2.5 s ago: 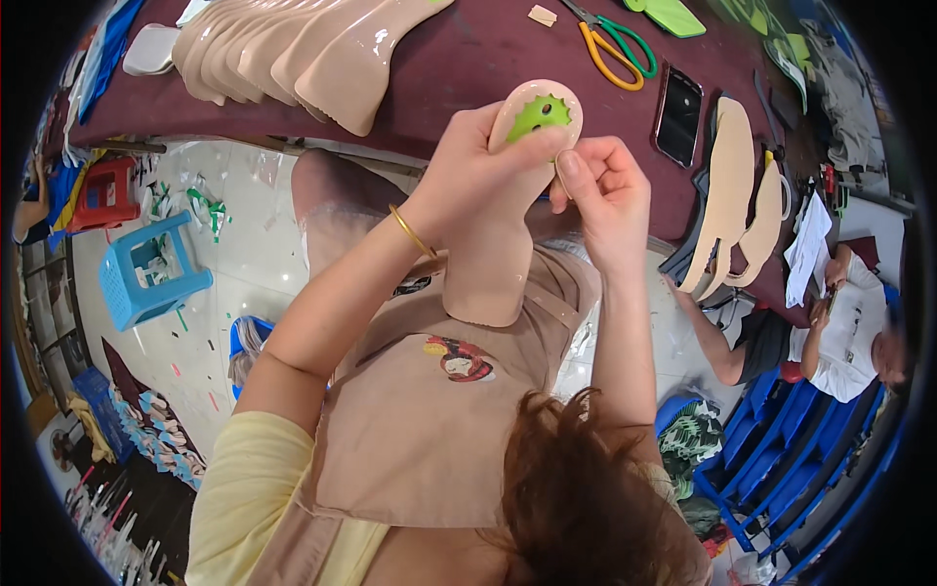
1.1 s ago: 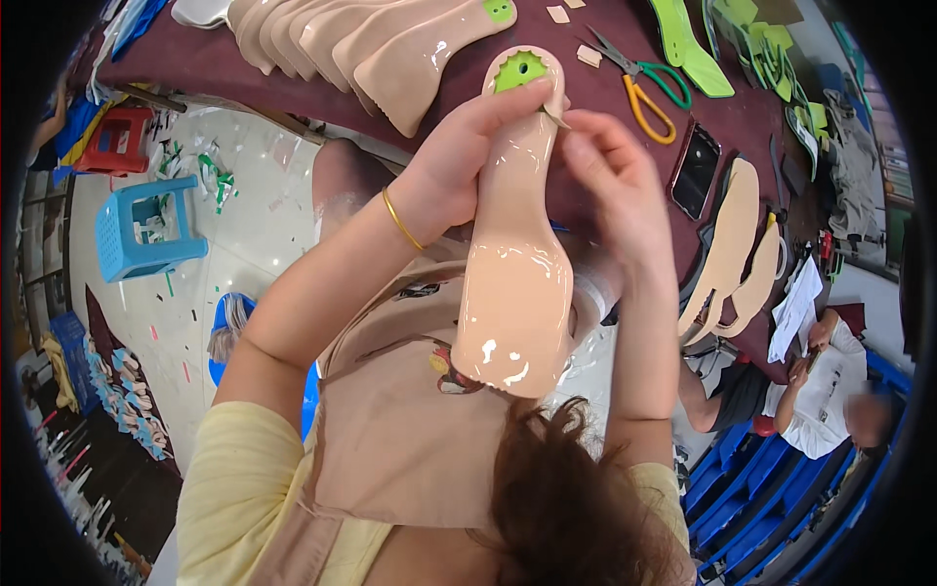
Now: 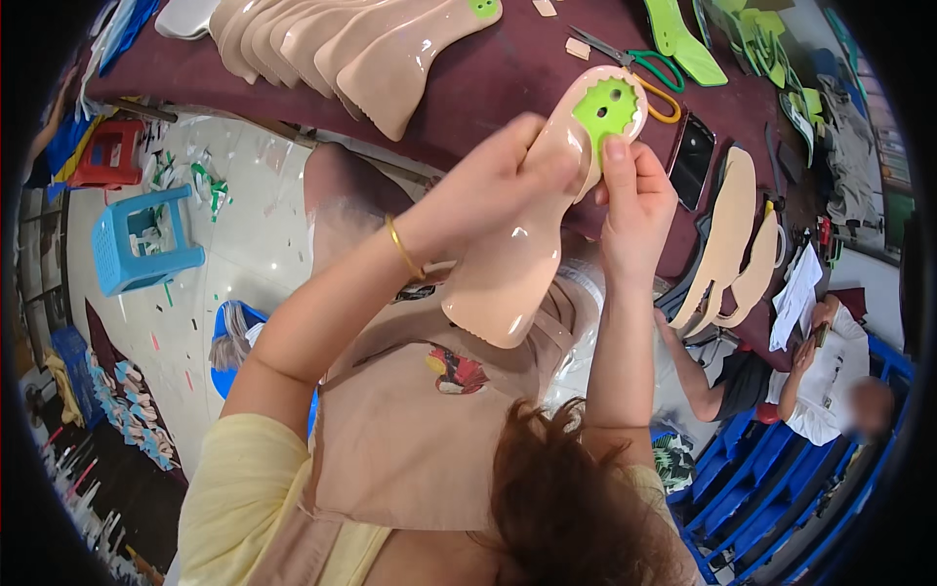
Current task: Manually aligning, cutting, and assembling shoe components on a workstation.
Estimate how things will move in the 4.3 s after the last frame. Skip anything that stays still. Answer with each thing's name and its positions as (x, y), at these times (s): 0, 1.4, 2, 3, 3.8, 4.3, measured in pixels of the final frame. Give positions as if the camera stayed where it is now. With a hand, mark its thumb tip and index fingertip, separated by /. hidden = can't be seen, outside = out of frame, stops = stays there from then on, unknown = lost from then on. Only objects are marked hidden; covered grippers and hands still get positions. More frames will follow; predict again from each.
insole wrapped in glossy beige cover: (530, 220) (546, 230) (549, 229) (507, 128) (491, 131) (498, 139)
scissors with green and yellow handles: (634, 63) (634, 63) (634, 63) (629, 60) (664, 83) (564, 68)
left hand: (576, 149)/(579, 149) (569, 165)/(588, 222) (574, 160)/(583, 230) (632, 147)/(596, 97) (594, 123)/(575, 81) (473, 127)/(447, 74)
right hand: (603, 143)/(582, 159) (597, 143)/(578, 138) (618, 139)/(568, 140) (627, 85)/(657, 80) (699, 109)/(658, 110) (599, 85)/(556, 99)

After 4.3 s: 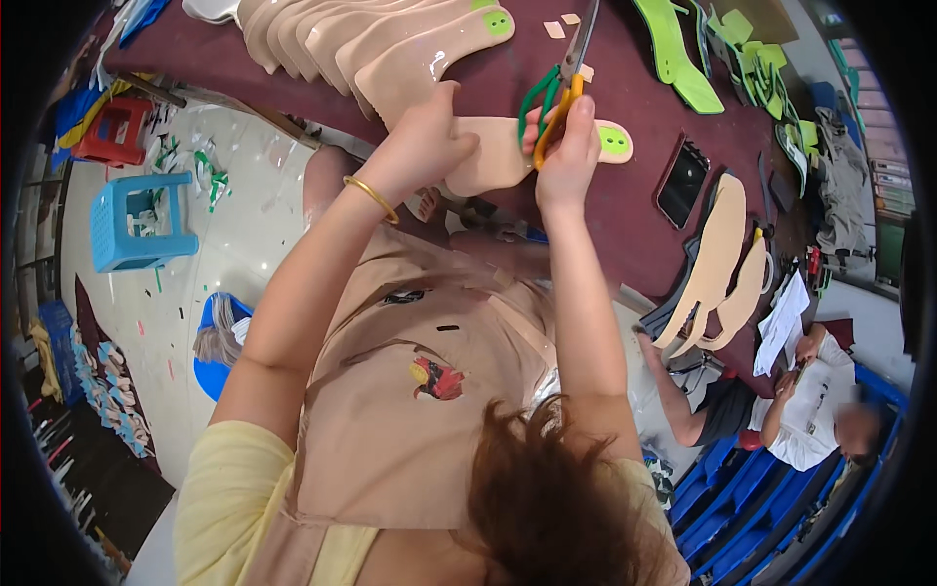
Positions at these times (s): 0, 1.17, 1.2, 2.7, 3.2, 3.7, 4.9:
insole wrapped in glossy beige cover: (498, 149) (419, 40) (426, 41) (416, 56) stops
scissors with green and yellow handles: (565, 85) (627, 83) stops
beige cover sheet with serrated tail: hidden hidden hidden (559, 118) (555, 119) (562, 115) (543, 133)
green insole board with black and white underside: hidden hidden hidden hidden hidden (809, 63) (485, 120)
left hand: (475, 135)/(454, 83) (385, 89)/(348, 43) (385, 89)/(349, 40) (545, 93)/(544, 85) (539, 100)/(533, 89) (544, 101)/(521, 59) (426, 79)/(531, 98)
right hand: (597, 103)/(556, 114) (416, 76)/(444, 52) (415, 74)/(444, 49) (655, 108)/(658, 105) (725, 60)/(750, 65) (806, 69)/(798, 61) (497, 294)/(502, 273)

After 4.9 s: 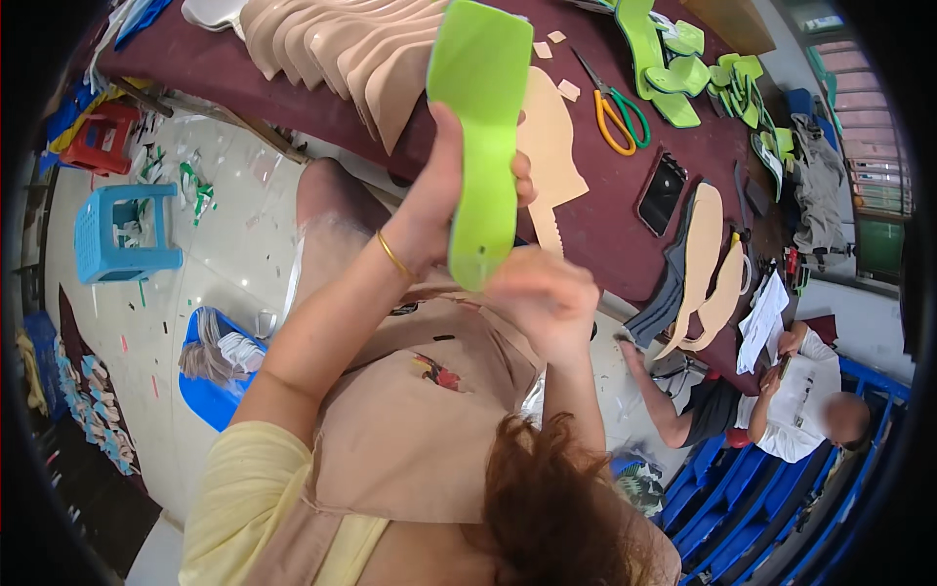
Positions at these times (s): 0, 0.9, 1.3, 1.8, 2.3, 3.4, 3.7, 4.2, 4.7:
beige cover sheet with serrated tail: (549, 146) (549, 146) (549, 146) (549, 146) (549, 146) (543, 167) (490, 225) (493, 225) (465, 226)
green insole board with black and white underside: (483, 139) (499, 122) (477, 210) (437, 259) (411, 229) (589, 256) (556, 223) (557, 225) (527, 221)
left hand: (430, 99)/(525, 119) (456, 125)/(472, 115) (432, 176)/(522, 230) (399, 220)/(456, 296) (370, 196)/(458, 260) (520, 155)/(537, 128) (495, 157)/(551, 151) (493, 150)/(557, 153) (510, 163)/(543, 151)
right hand: (494, 302)/(499, 281) (443, 326)/(444, 319) (577, 172)/(583, 149) (546, 238)/(557, 238) (580, 258)/(561, 277) (616, 277)/(608, 251) (578, 246)/(577, 227) (579, 246)/(578, 228) (588, 243)/(592, 217)

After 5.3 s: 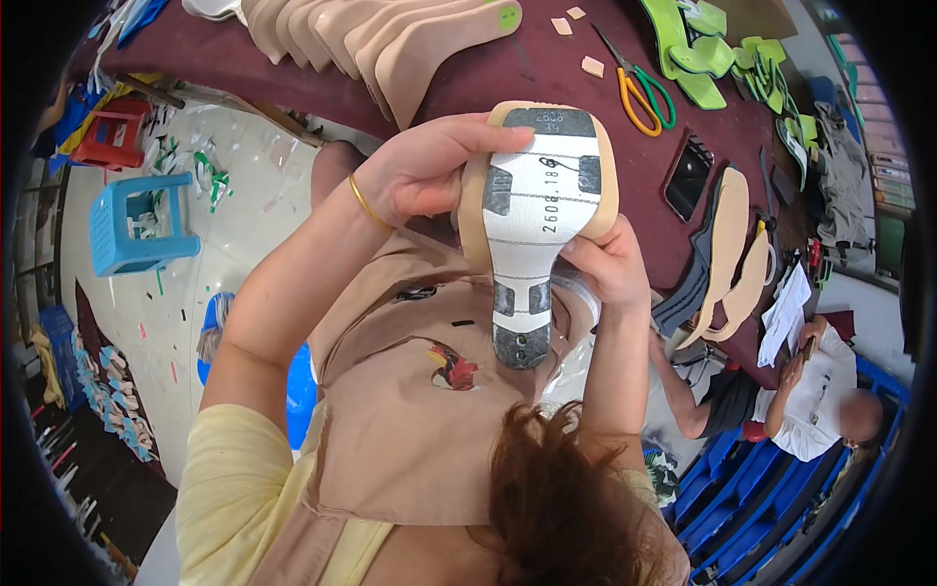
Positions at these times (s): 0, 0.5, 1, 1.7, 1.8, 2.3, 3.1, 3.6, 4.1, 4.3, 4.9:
beige cover sheet with serrated tail: (473, 212) (488, 210) (556, 170) (560, 160) (559, 160) (610, 220) (502, 170) (501, 141) (509, 168) (530, 177) (522, 182)
green insole board with black and white underside: (534, 227) (545, 211) (575, 210) (594, 195) (593, 190) (578, 163) (521, 128) (532, 121) (551, 159) (566, 154) (563, 161)
left hand: (528, 127)/(557, 133) (533, 132)/(558, 140) (537, 208)/(543, 212) (550, 223)/(556, 200) (538, 231)/(546, 208) (503, 70)/(561, 127) (571, 161)/(575, 128) (543, 136)/(568, 151) (565, 201)/(580, 204) (593, 200)/(599, 189) (587, 225)/(599, 196)
right hand: (564, 241)/(544, 218) (562, 214)/(558, 179) (633, 189)/(600, 155) (625, 205)/(622, 166) (626, 211)/(623, 169) (538, 206)/(557, 182) (569, 183)/(570, 142) (600, 200)/(576, 196) (594, 189)/(579, 215) (607, 182)/(586, 201) (610, 170)/(597, 199)

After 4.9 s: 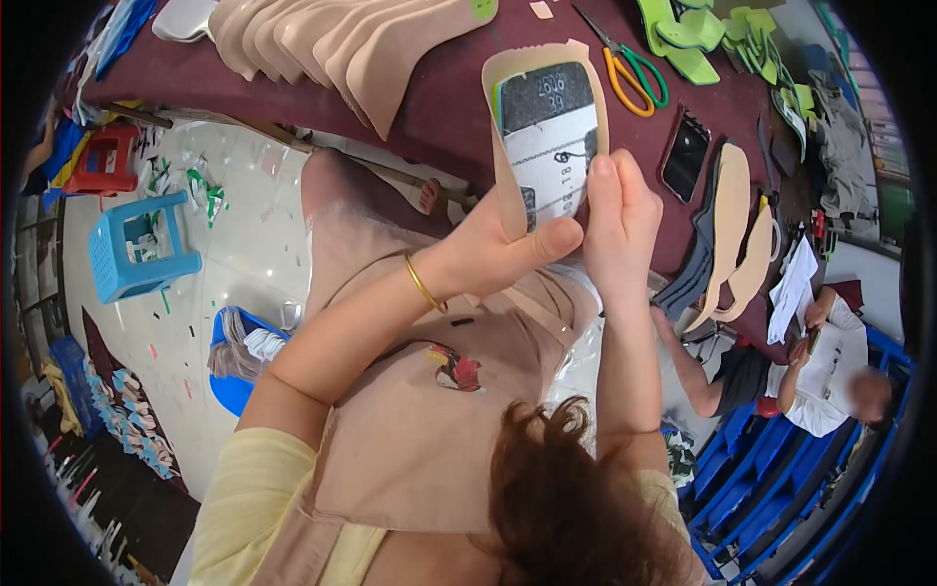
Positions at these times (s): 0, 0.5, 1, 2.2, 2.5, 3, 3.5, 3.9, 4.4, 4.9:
scissors with green and yellow handles: (621, 60) (621, 60) (621, 60) (621, 60) (621, 60) (621, 60) (621, 60) (617, 54) (594, 184) (574, 174)
beige cover sheet with serrated tail: (507, 183) (508, 180) (560, 106) (643, 193) (603, 228) (481, 273) (477, 261) (486, 254) (474, 260) (481, 279)
green insole board with black and white underside: (550, 154) (557, 179) (565, 120) (627, 195) (580, 246) (553, 200) (539, 175) (500, 104) (481, 77) (489, 92)
left hand: (578, 223)/(592, 188) (568, 211)/(583, 206) (595, 149)/(598, 155) (612, 201)/(602, 166) (564, 250)/(546, 216) (565, 204)/(555, 191) (576, 185)/(571, 174) (522, 114)/(532, 134) (497, 82)/(526, 104) (511, 88)/(529, 123)
right hand: (600, 160)/(590, 190) (610, 169)/(574, 171) (604, 191)/(617, 165) (686, 221)/(688, 204) (684, 267)/(689, 262) (579, 241)/(589, 238) (566, 205)/(571, 207) (626, 85)/(630, 71) (561, 209)/(613, 122) (553, 208)/(586, 147)

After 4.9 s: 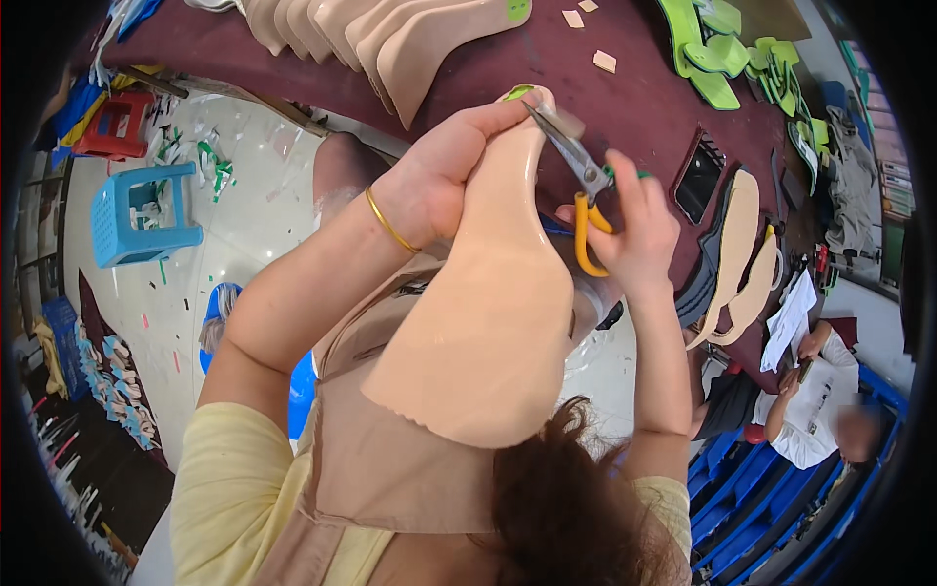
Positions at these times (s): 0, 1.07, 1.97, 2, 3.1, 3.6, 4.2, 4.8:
scissors with green and yellow handles: (591, 183) (651, 99) stops
beige cover sheet with serrated tail: (490, 278) (528, 248) (533, 249) (533, 240) (516, 229) (511, 256) (505, 246) (494, 245)
green insole board with black and white underside: (517, 94) (578, 156) (595, 151) (605, 146) (548, 106) (572, 118) (545, 223) (530, 238)
left hand: (538, 92)/(554, 129) (577, 100)/(607, 128) (577, 138)/(585, 163) (578, 148)/(581, 167) (551, 131)/(555, 143) (542, 127)/(576, 178) (558, 155)/(590, 200) (589, 130)/(589, 203)
right hand: (566, 215)/(605, 159) (644, 137)/(587, 139) (605, 154)/(581, 138) (616, 152)/(592, 137) (550, 165)/(564, 154) (563, 171)/(572, 140) (610, 137)/(564, 143) (602, 140)/(574, 142)

